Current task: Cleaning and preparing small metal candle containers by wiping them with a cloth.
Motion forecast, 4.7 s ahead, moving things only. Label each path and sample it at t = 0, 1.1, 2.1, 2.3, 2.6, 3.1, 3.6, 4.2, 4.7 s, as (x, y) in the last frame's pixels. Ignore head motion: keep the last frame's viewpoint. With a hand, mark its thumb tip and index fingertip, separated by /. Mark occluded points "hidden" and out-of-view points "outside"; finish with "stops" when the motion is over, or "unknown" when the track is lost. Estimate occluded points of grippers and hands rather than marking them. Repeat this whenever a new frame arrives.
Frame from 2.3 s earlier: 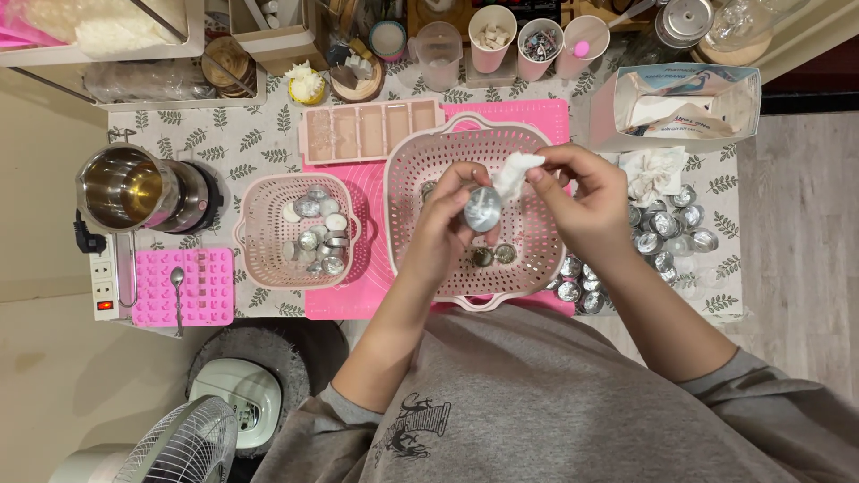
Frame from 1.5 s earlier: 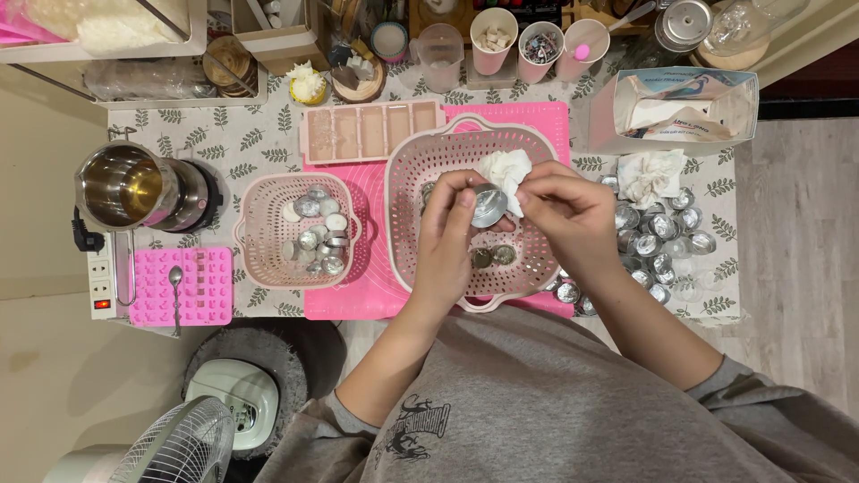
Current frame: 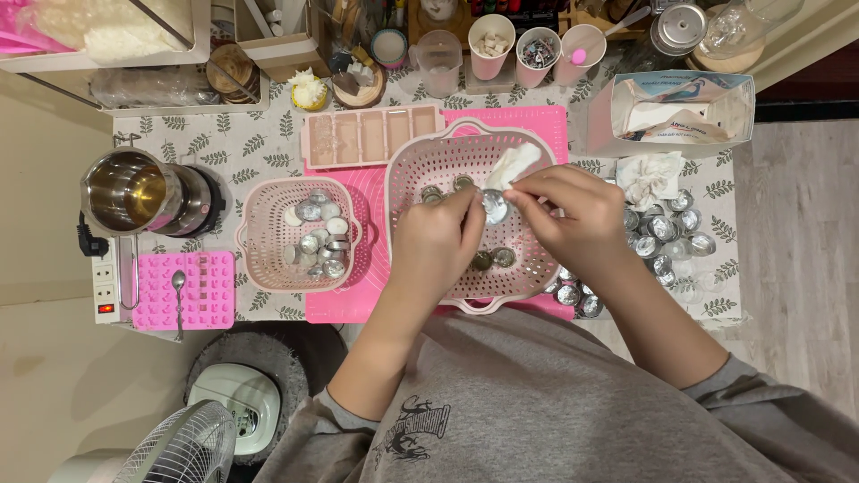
small silver metal tealight cup: (493, 207) (494, 205) (497, 193) (500, 200) (498, 205) (489, 184) (490, 186) (487, 203) (482, 172)
white wiping tissue: (514, 164) (509, 170) (512, 176) (513, 174) (515, 170) (518, 164) (519, 157) (497, 165) (508, 163)
left hand: (484, 203)/(478, 201) (481, 203)/(483, 184) (507, 216)/(474, 172) (505, 223)/(486, 183) (512, 226)/(492, 179) (492, 202)/(477, 172) (484, 183)/(469, 188) (473, 192)/(460, 194) (475, 174)/(463, 183)
right hand: (509, 193)/(519, 188) (508, 192)/(510, 184) (510, 191)/(510, 197) (512, 200)/(507, 208) (508, 202)/(503, 210) (506, 187)/(510, 190) (504, 183)/(516, 187) (497, 202)/(509, 198) (493, 186)/(495, 202)

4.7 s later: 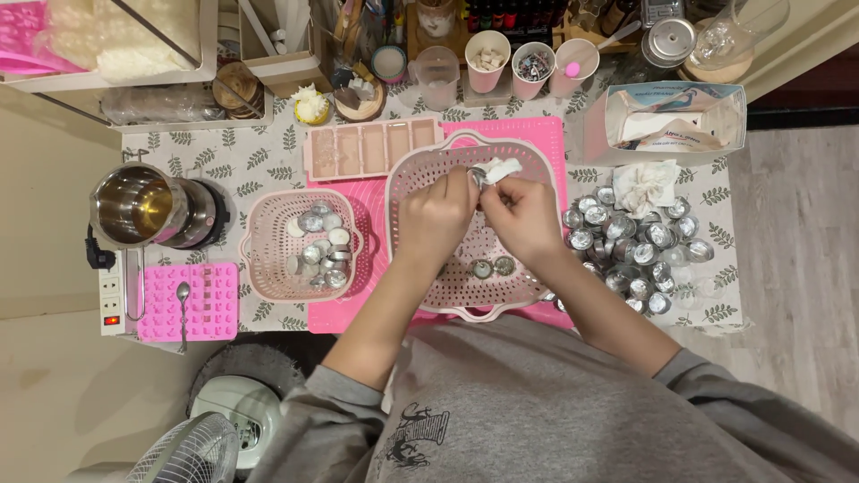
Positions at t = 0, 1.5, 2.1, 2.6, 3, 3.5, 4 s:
small silver metal tealight cup: (478, 178) (474, 179) (470, 174) (470, 164) (473, 208) (472, 179) (474, 184)
white wiping tissue: (503, 169) (500, 171) (491, 174) (497, 156) (488, 177) (491, 188) (546, 179)
right hand: (488, 192)/(491, 208) (486, 193)/(495, 210) (473, 188)/(479, 211) (479, 178)/(484, 199) (483, 206)/(503, 218) (470, 197)/(482, 216) (529, 199)/(522, 186)

